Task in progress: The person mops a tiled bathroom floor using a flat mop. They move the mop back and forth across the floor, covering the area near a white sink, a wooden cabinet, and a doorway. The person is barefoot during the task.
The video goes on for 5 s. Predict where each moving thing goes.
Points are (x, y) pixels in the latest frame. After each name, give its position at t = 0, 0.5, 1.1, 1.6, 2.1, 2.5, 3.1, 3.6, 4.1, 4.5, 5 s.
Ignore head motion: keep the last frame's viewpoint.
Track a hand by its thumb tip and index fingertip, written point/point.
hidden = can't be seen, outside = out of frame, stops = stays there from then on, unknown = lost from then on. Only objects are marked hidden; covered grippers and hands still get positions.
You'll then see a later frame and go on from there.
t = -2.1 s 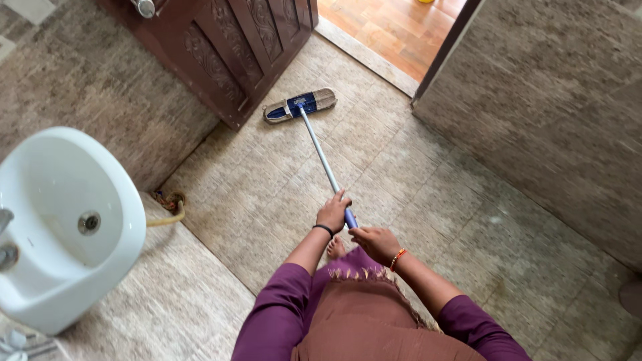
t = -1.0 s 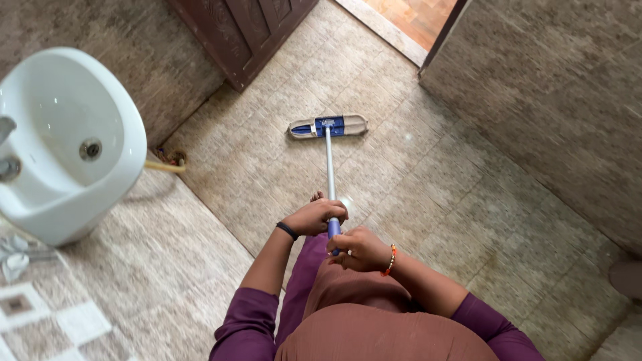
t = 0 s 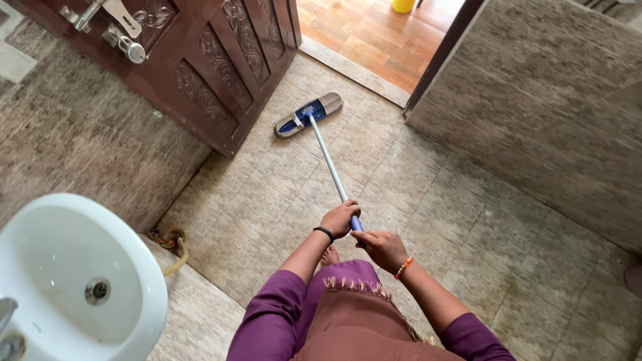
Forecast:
blue flat mop with silver handle: (328, 158) (366, 319) (347, 273) (320, 162) (319, 200) (326, 289) (322, 230) (318, 178) (317, 209) (302, 311) (297, 285)
left hand: (353, 222)/(357, 217) (404, 356)/(399, 347) (378, 302)/(365, 308) (343, 217)/(339, 213) (341, 276)/(338, 265) (353, 356)/(343, 345) (339, 283)/(334, 279) (329, 237)/(336, 228) (334, 255)/(335, 247) (327, 358)/(328, 345) (317, 341)/(304, 340)
right hand: (358, 245)/(353, 234) outside (365, 355)/(370, 343) (333, 230)/(335, 226) (332, 294)/(333, 291) outside (319, 331)/(332, 331) (326, 257)/(328, 241) (332, 283)/(334, 278) outside outside

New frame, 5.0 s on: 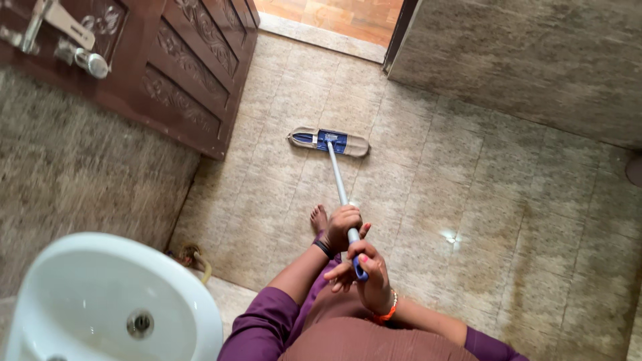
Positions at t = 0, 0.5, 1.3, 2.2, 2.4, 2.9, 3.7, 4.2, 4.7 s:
blue flat mop with silver handle: (337, 173) (341, 101) (351, 163) (334, 112) (334, 82) (337, 96) (391, 151) (344, 82) (308, 58)
left hand: (369, 224)/(356, 227) (353, 173)/(355, 170) (373, 235)/(373, 231) (369, 182)/(365, 179) (352, 142)/(356, 141) (361, 160)/(364, 158) (454, 200)/(455, 195) (411, 129)/(398, 127) (364, 105)/(359, 105)
right hand: (365, 256)/(352, 257) (349, 194)/(349, 191) (376, 267)/(371, 257) (373, 199)/(364, 198) (359, 158)/(352, 159) (366, 180)/(364, 181) (487, 200)/(474, 207) (419, 123)/(410, 130) (365, 108)/(362, 110)

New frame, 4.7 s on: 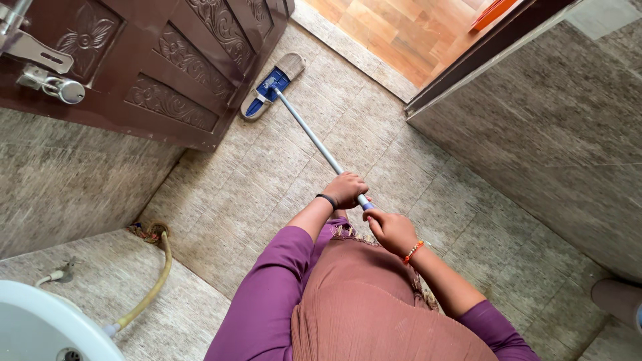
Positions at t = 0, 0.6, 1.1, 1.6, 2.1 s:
blue flat mop with silver handle: (312, 135) (353, 199) (382, 256) (353, 163) (326, 122)
left hand: (367, 198)/(361, 194) (414, 277)/(411, 269) (433, 325)/(433, 319) (402, 247)/(392, 238) (385, 193)/(372, 194)
right hand: (371, 221)/(367, 219) (438, 303)/(428, 302) outside/(454, 360) (409, 275)/(401, 271) (382, 226)/(374, 223)

